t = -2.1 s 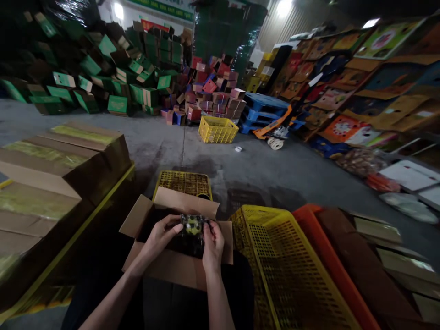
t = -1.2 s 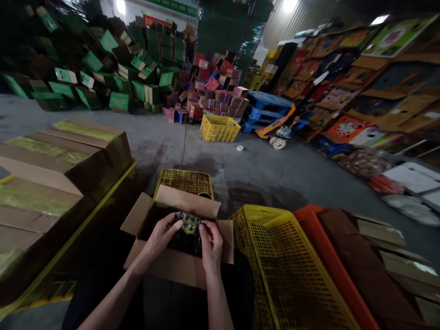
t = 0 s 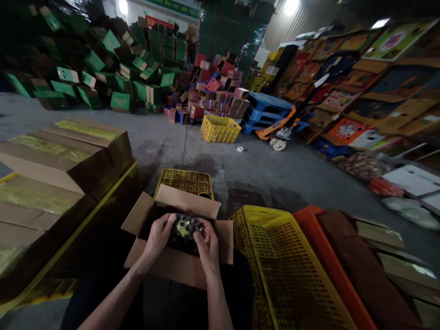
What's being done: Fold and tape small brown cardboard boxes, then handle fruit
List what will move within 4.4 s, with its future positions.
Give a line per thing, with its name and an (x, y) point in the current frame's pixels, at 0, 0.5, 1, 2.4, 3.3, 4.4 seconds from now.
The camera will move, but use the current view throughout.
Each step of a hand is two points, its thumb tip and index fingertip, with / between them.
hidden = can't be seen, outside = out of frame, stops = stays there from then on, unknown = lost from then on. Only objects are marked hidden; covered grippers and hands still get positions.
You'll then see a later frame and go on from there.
green fruit in clear plastic wrap: (186, 227) (187, 223) (183, 224) (198, 221) hidden hidden
left hand: (177, 214)/(174, 227) (174, 214)/(183, 212) (178, 219)/(181, 216) (167, 213)/(170, 202) (149, 207)/(154, 197) (172, 217)/(175, 207)
right hand: (197, 228)/(196, 222) (200, 227)/(198, 223) (191, 233)/(186, 227) (199, 230)/(196, 222) (173, 214)/(168, 211) (196, 221)/(197, 219)

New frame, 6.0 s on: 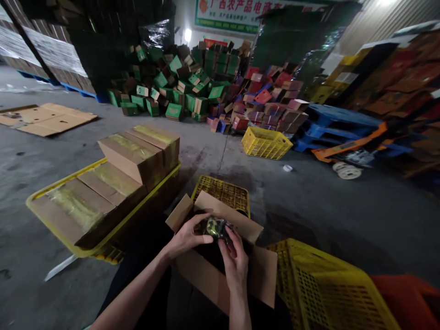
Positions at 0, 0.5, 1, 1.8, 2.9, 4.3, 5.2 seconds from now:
green fruit in clear plastic wrap: (215, 228) (215, 229) (216, 232) (218, 234) (214, 232) (215, 235) (213, 242)
left hand: (212, 238)/(213, 213) (209, 233)/(210, 217) (209, 233)/(211, 226) (208, 227)/(210, 216) (209, 227)/(208, 211) (210, 231)/(211, 232) (206, 224)/(201, 235)
right hand: (222, 240)/(225, 228) (221, 244)/(226, 227) (227, 240)/(224, 231) (232, 239)/(227, 245) (214, 248)/(226, 226) (222, 243)/(222, 231) (230, 243)/(226, 240)

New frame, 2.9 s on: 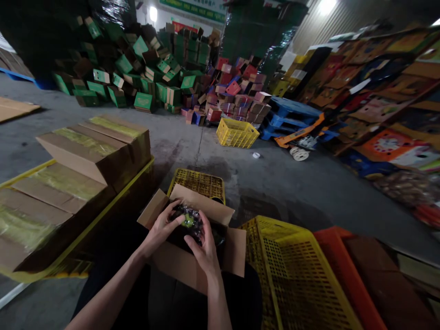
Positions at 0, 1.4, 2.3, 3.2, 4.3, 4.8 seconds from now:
green fruit in clear plastic wrap: (189, 220) (190, 223) (189, 230) (190, 221) (192, 220) (191, 227)
left hand: (184, 216)/(183, 201) (184, 220)/(186, 220) (181, 214)/(178, 225) (181, 212)/(183, 203) (182, 219)/(185, 214) (183, 217)/(182, 221)
right hand: (189, 235)/(201, 212) (197, 229)/(197, 218) (205, 227)/(202, 225) (203, 225)/(208, 212) (203, 225)/(201, 217) (206, 224)/(202, 222)

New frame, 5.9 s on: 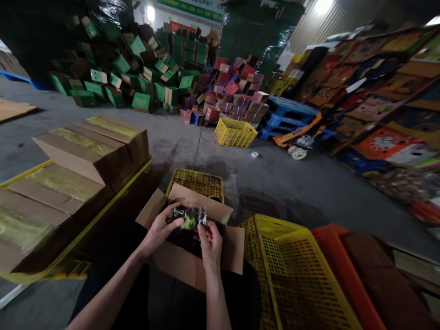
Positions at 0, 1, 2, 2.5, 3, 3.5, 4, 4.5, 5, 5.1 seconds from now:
green fruit in clear plastic wrap: (189, 219) (179, 212) hidden hidden hidden hidden hidden hidden hidden hidden
left hand: (183, 217)/(182, 203) (179, 220)/(180, 205) (195, 218)/(196, 208) (199, 228)/(201, 217) (196, 223)/(197, 221) (184, 210)/(185, 214) (189, 214)/(190, 213) (187, 211)/(187, 213) (195, 225)/(196, 207) (193, 221)/(195, 206)
right hand: (199, 224)/(199, 221) (218, 230)/(218, 220) (218, 229)/(218, 219) (213, 226)/(214, 222) (213, 225)/(214, 223) (211, 225)/(210, 223) (213, 226)/(212, 225) (205, 226)/(205, 226) (213, 225)/(218, 215) (210, 228)/(217, 213)

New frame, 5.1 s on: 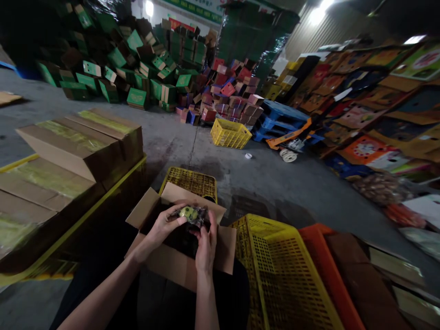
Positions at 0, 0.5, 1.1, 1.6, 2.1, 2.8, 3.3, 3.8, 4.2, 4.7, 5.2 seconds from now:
green fruit in clear plastic wrap: (191, 215) (191, 220) (191, 222) (185, 216) (165, 221) hidden hidden hidden hidden hidden hidden
left hand: (186, 218)/(188, 204) (188, 225)/(190, 211) (190, 229)/(192, 214) (181, 211)/(179, 204) (165, 222)/(166, 222) (205, 246)/(212, 236) (185, 217)/(186, 210) (185, 214)/(183, 214) (184, 211)/(182, 214) (189, 217)/(192, 211) (181, 207)/(187, 205)
right hand: (203, 226)/(210, 211) (203, 226)/(200, 221) (206, 223)/(202, 220) (208, 225)/(208, 218) (218, 228)/(218, 221) (226, 233)/(224, 225) (195, 222)/(200, 212) (203, 224)/(205, 217) (206, 224)/(207, 222) (208, 223)/(209, 221) (202, 223)/(201, 216)

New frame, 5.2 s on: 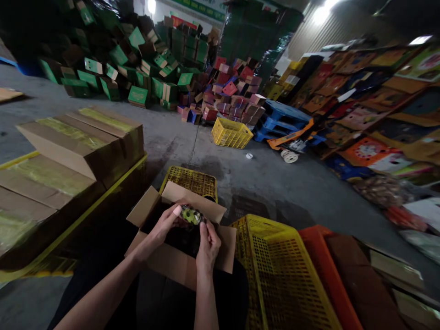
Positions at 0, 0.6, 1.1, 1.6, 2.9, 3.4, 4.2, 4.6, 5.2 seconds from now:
left hand: (181, 206)/(188, 204) (186, 213)/(186, 214) (182, 208)/(183, 213) (184, 209)/(184, 200) (173, 227)/(178, 227) (201, 253)/(207, 240) (176, 203)/(187, 212) (185, 214)/(186, 217) (182, 209)/(182, 211)
right hand: (203, 223)/(202, 216) (205, 222)/(205, 218) (207, 222)/(206, 220) (203, 227)/(203, 214) (218, 224)/(214, 220) (227, 233)/(220, 224) (196, 223)/(205, 211) (198, 222)/(200, 216) (201, 221)/(203, 220)

